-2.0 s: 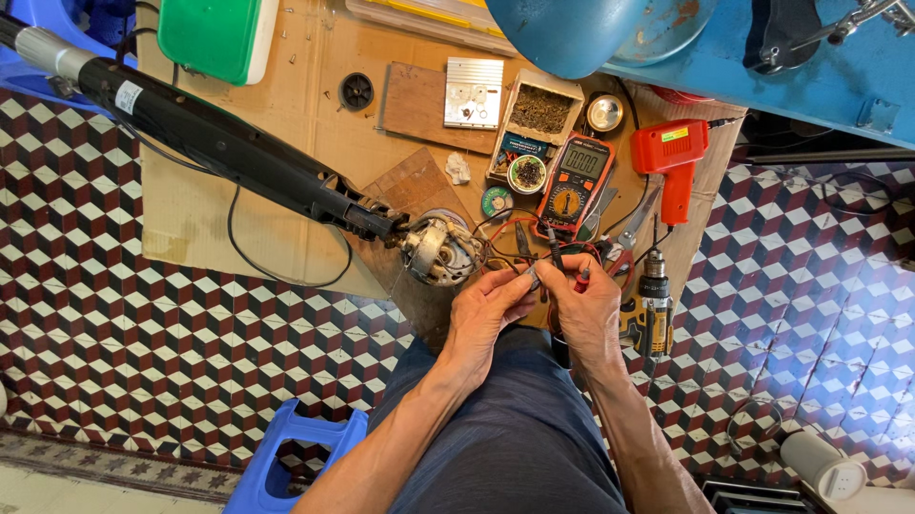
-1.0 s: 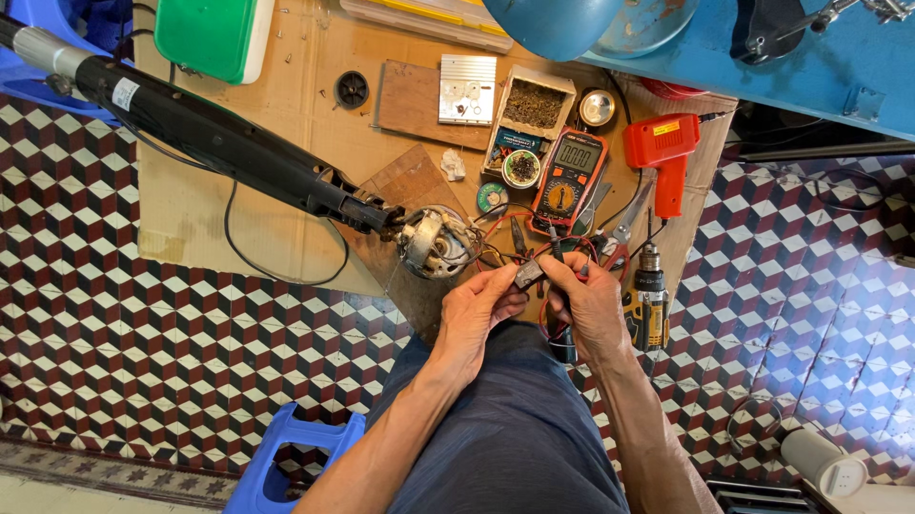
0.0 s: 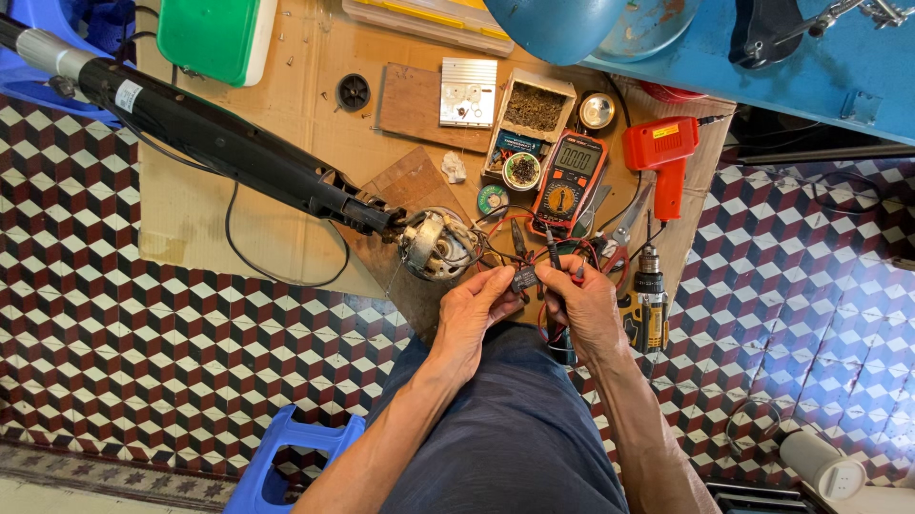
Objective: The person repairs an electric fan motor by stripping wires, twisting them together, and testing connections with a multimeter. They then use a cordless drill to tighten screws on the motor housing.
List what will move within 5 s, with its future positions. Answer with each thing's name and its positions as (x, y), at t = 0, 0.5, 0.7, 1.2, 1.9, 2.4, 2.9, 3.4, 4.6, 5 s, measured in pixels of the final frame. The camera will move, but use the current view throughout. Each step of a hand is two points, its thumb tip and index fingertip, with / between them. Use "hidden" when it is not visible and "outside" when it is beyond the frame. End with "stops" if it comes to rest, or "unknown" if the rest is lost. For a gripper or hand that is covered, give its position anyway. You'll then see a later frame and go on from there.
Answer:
small black capacitor: (523, 280) (523, 279) (525, 297) hidden hidden (511, 340) (521, 339) hidden (493, 329) (500, 288)
red and black multimeter probes: (553, 257) (554, 255) (557, 266) (568, 294) (556, 295) stops
thin coloured motor wires: (493, 248) (493, 248) (491, 257) (498, 299) (503, 296) (518, 278) (520, 285) (515, 290) (507, 274) (500, 273)
left hand: (504, 273)/(514, 275) (505, 272)/(515, 272) (511, 290)/(514, 282) (491, 330)/(488, 319) (493, 335)/(495, 321) (504, 334)/(504, 316) (516, 340)/(512, 315) (522, 339)/(510, 316) (513, 331)/(504, 305) (473, 369)/(471, 364)
right hand: (544, 267)/(543, 272) (544, 266)/(543, 272) (553, 280)/(548, 279) (587, 276)/(599, 258) (512, 283)/(505, 269) (536, 256)/(531, 240) (540, 254)/(533, 239) (531, 279)/(524, 253) (516, 272)/(512, 243) (589, 290)/(577, 275)

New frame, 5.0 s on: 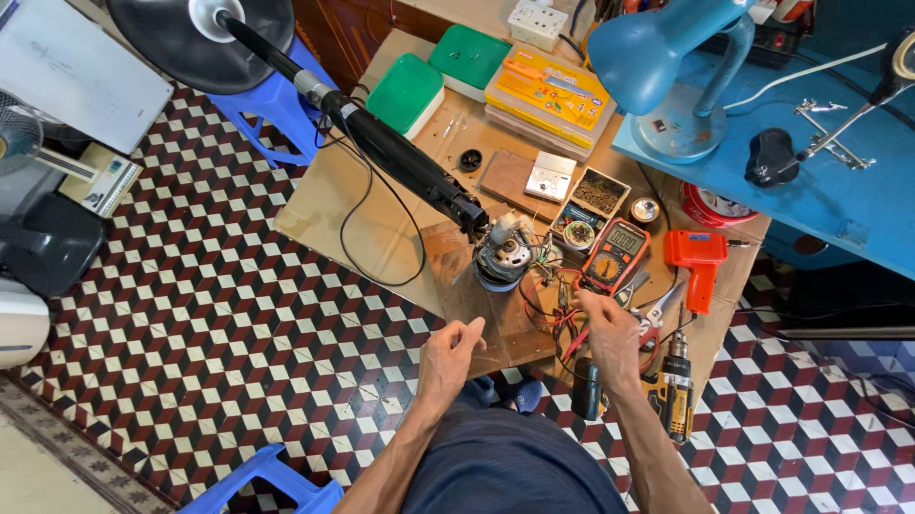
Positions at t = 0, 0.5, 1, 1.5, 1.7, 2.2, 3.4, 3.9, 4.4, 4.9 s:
yellow and black cordless drill: (675, 400) (675, 400) (675, 400) (675, 400) (636, 395) (636, 402) (866, 488) (619, 346) (568, 300) (557, 281)
left hand: (481, 321)/(478, 332) (450, 265)/(448, 248) (445, 264)/(446, 248) (449, 270)/(448, 262) (465, 290)/(467, 287) (517, 282)/(516, 279) (446, 262)/(443, 247) (479, 273)/(451, 240) stops
right hand: (583, 297)/(576, 296) (577, 299)/(583, 283) (571, 309)/(571, 300) (631, 402)/(614, 406) (610, 405)/(594, 413) (594, 400)/(584, 412) (794, 475)/(789, 440) (572, 369)/(585, 349) (527, 328)/(552, 321) (517, 309)/(548, 305)

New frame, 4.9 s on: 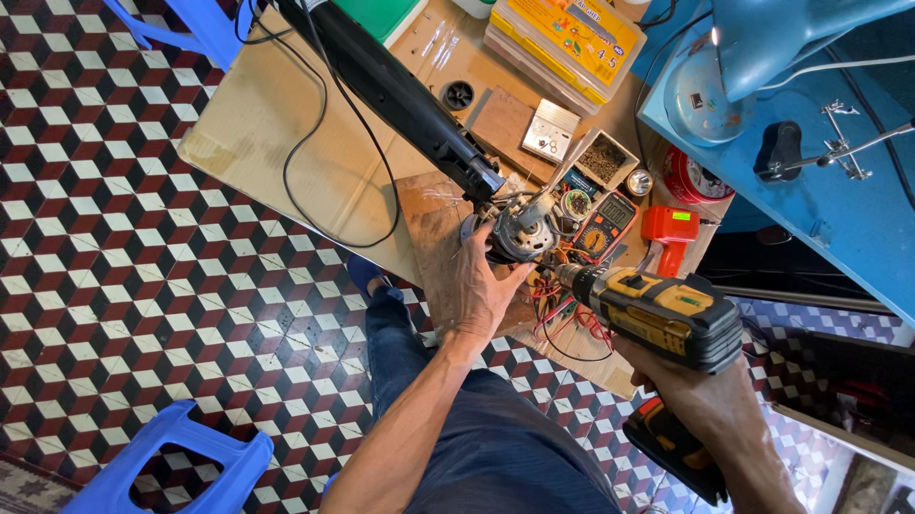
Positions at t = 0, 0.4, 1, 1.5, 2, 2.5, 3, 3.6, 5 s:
yellow and black cordless drill: (662, 316) (663, 312) (661, 311) (665, 313) (639, 271) (604, 222) (578, 228) (578, 237) (588, 239)
left hand: (534, 268)/(495, 223) (533, 268)/(495, 223) (534, 269)/(496, 224) (535, 269)/(497, 222) (535, 265)/(497, 221) (508, 256)/(518, 254) (514, 245)/(526, 240) (516, 241)/(528, 238) (520, 237)/(532, 233)
right hand: (614, 340)/(634, 332) (618, 336)/(631, 331) (617, 334)/(629, 330) (620, 333)/(633, 328) (632, 320)/(639, 279) (605, 256)/(606, 225) (600, 264)/(603, 231) (594, 254)/(582, 223) (603, 260)/(590, 229)

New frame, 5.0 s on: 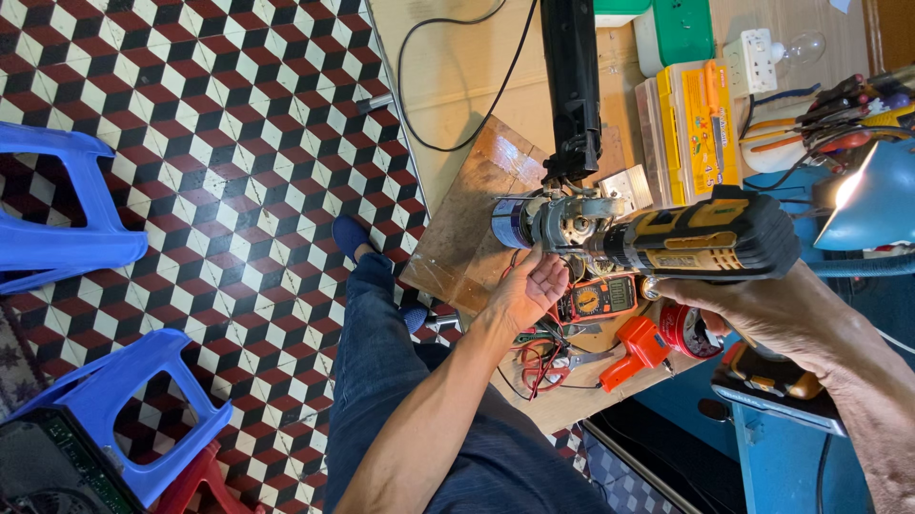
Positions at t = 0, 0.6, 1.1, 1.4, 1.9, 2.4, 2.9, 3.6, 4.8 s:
yellow and black cordless drill: (703, 237) (700, 236) (700, 235) (705, 237) (713, 245) (715, 242) (711, 234) (834, 325) (587, 457)
left hand: (539, 246)/(548, 254) (537, 246)/(545, 254) (533, 245)/(541, 251) (515, 251)/(523, 254) (538, 252)/(540, 246) (539, 242)/(539, 239) (553, 236)/(547, 222) (570, 234)/(565, 224) (594, 225)/(593, 227)
right hand: (655, 283)/(658, 259) (652, 283)/(657, 259) (652, 281)/(656, 252) (657, 283)/(663, 258) (661, 289)/(667, 266) (660, 283)/(670, 263) (658, 275)/(665, 251) (741, 327)/(751, 296) (561, 407)/(564, 416)

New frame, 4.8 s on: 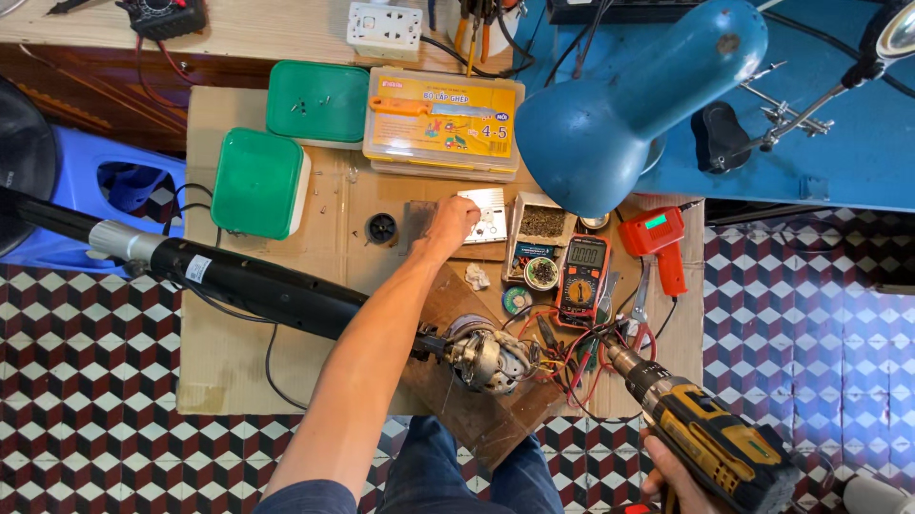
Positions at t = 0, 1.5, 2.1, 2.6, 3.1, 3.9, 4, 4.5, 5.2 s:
yellow and black cordless drill: (711, 443) outside (505, 504) (475, 503) (479, 501) (484, 495) (485, 494) (512, 494) outside
left hand: (474, 215)/(476, 216) (459, 422)/(452, 398) (462, 415)/(459, 395) (465, 410)/(465, 394) (453, 424)/(446, 403) (434, 423)/(435, 412) (433, 424)/(433, 413) (426, 429)/(420, 422) (527, 395)/(523, 378)
right hand: (652, 442)/(662, 423) outside outside outside outside outside outside outside outside/(724, 500)

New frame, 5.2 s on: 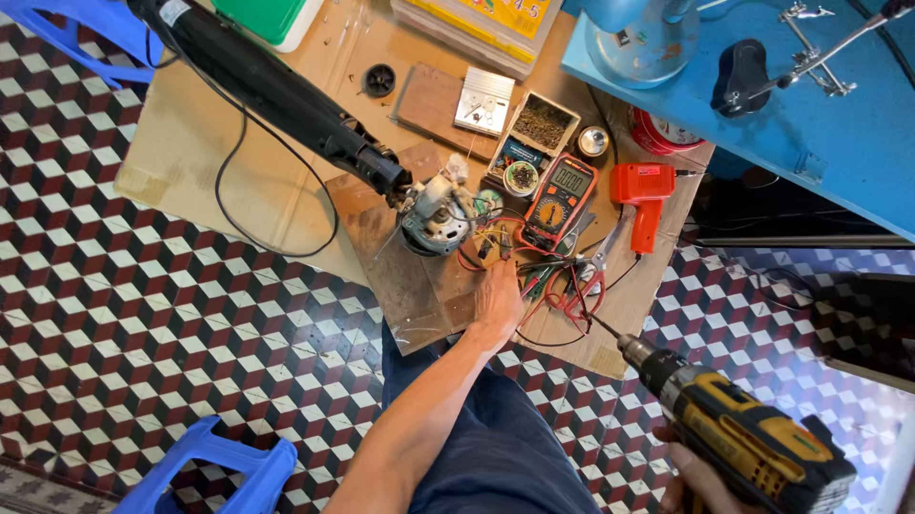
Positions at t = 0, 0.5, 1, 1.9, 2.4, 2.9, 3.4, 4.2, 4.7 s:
yellow and black cordless drill: (746, 440) (706, 436) (730, 418) (785, 410) (792, 412) (708, 416) (502, 354) (473, 310) (460, 302)
red and black multimeter probes: (545, 290) (545, 290) (562, 281) (567, 306) (523, 298) stops
needle-nose pliers: (506, 250) (505, 239) (538, 266) (551, 297) (493, 353) (399, 327) (428, 297) (432, 286) (422, 284)
left hand: (512, 285)/(514, 270) (512, 240)/(491, 240) (545, 261)/(534, 258) (551, 322)/(549, 301) (516, 352)/(519, 321) (413, 338)/(420, 322) (438, 310)/(440, 315) (443, 302)/(445, 302) (434, 302)/(434, 299)
right hand: (658, 435)/(670, 406) (662, 426)/(671, 404) (655, 416)/(663, 394) (674, 402)/(683, 372) (685, 405)/(694, 367) (624, 429)/(632, 383) (441, 373)/(460, 353) (418, 339)/(447, 336) (405, 334)/(439, 324)

